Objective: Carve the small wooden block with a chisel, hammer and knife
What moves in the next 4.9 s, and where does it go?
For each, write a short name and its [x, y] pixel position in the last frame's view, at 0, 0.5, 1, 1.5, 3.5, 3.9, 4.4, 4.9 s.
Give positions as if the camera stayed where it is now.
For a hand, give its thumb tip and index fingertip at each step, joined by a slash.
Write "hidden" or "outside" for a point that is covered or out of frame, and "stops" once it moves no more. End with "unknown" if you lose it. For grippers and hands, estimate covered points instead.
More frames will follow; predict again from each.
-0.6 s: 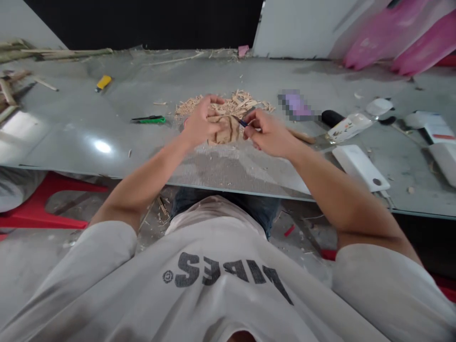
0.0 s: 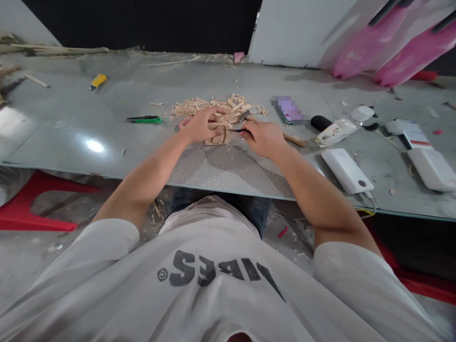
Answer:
dark blue carving knife: [243, 130] [241, 127] [238, 128] [236, 129] [231, 137] [235, 131] stops
left hand: [228, 133]/[226, 118] [222, 134]/[228, 116] [222, 137]/[231, 116] [228, 133]/[232, 116] [228, 133]/[227, 114] [224, 137]/[228, 115] [221, 135]/[229, 116] [219, 136]/[228, 115]
right hand: [244, 132]/[240, 132] [241, 129]/[239, 131] [238, 127]/[237, 129] [237, 133]/[236, 131] [229, 140]/[230, 140] [234, 133]/[236, 133] [233, 135]/[237, 134] [232, 137]/[233, 136]

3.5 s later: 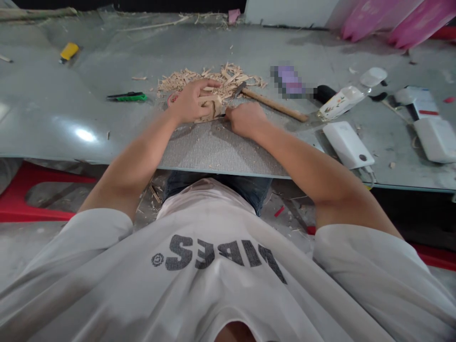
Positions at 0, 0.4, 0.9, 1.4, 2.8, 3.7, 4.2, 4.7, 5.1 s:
dark blue carving knife: [226, 116] [229, 108] [228, 108] [227, 111] [226, 111] [228, 112] [226, 115] [228, 111] [228, 107]
left hand: [221, 109]/[219, 88] [217, 114]/[221, 89] stops
right hand: [224, 119]/[225, 119] [228, 110]/[230, 110] [227, 113]/[232, 112] [226, 115]/[228, 114] [226, 116]/[226, 116] [229, 115]/[230, 114] [229, 121]/[228, 120] [229, 113]/[229, 113] [229, 108]/[231, 109]

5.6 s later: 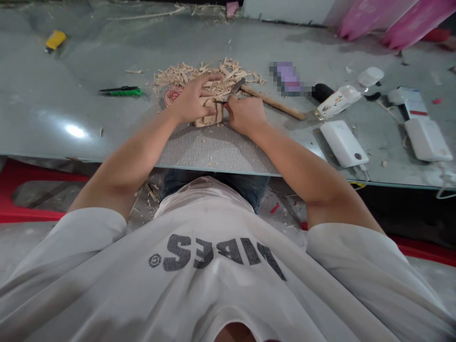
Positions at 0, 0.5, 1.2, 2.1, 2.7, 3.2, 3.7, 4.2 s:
dark blue carving knife: [227, 103] [227, 105] [227, 108] [228, 103] [228, 106] [227, 110] [227, 112] [226, 104]
left hand: [218, 114]/[225, 80] [219, 113]/[226, 80] [219, 115]/[224, 79] [217, 115]/[226, 81] [223, 110]/[231, 91] [223, 114]/[223, 80] [215, 113]/[216, 78] [217, 111]/[220, 80]

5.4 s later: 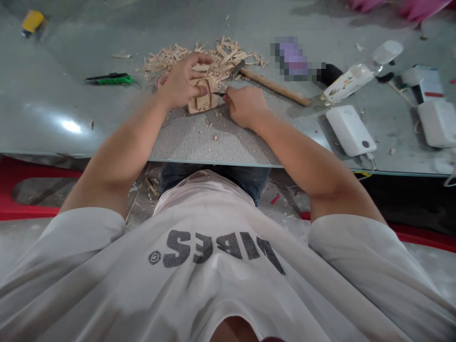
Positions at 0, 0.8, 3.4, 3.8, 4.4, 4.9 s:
dark blue carving knife: [224, 95] [222, 96] hidden outside [224, 84] [222, 81]

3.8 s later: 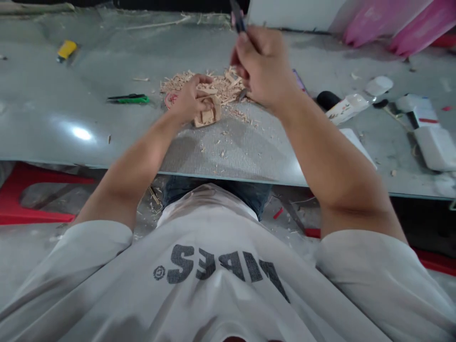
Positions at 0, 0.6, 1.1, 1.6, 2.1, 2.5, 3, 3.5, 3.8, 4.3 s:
dark blue carving knife: [238, 21] [231, 107] [230, 104] [229, 103] [230, 112] [231, 111] [226, 104] [226, 105] [225, 105] [223, 111]
right hand: [232, 39]/[230, 67] [230, 105]/[232, 115] [228, 104]/[228, 113] [229, 103]/[228, 106] [231, 115]/[235, 117] [229, 113]/[232, 112] [229, 108]/[222, 106] [227, 107]/[224, 107] [228, 110]/[223, 108] [226, 117]/[224, 113]

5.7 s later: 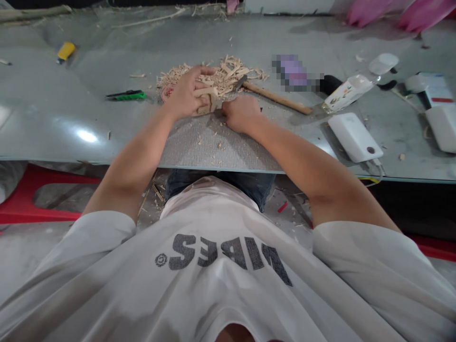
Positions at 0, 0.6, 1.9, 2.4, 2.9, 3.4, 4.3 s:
dark blue carving knife: [222, 109] [222, 96] [220, 102] [221, 110] [222, 108] [221, 105] [222, 104]
left hand: [214, 105]/[213, 75] [213, 109]/[215, 75] [216, 108]/[215, 77] [216, 107]/[214, 77] [209, 100]/[208, 71] [213, 95]/[207, 72] [214, 98]/[212, 83]
right hand: [227, 115]/[223, 111] [224, 99]/[222, 100] [219, 113]/[223, 107] [222, 116]/[221, 113] [224, 110]/[224, 107] [223, 105]/[221, 110] [222, 104]/[224, 105]

